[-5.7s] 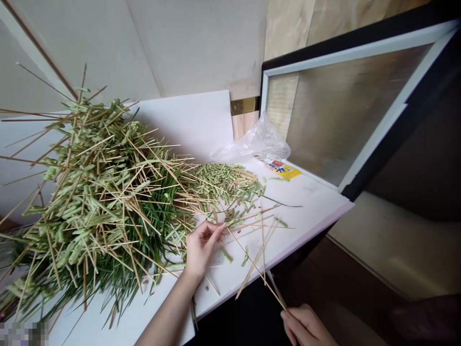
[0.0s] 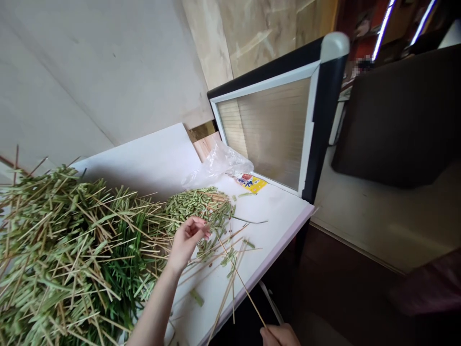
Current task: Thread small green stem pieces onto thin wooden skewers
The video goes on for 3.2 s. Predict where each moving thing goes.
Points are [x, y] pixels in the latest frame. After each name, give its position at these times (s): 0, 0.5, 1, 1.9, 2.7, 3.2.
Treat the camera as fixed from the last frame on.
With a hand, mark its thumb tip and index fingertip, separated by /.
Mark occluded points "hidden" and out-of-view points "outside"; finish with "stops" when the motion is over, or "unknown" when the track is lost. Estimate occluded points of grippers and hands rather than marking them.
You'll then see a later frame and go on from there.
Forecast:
small green stem piece: [210, 230] [201, 255] [202, 253] stops
left hand: [210, 225]/[206, 224] [198, 253]/[199, 257] stops

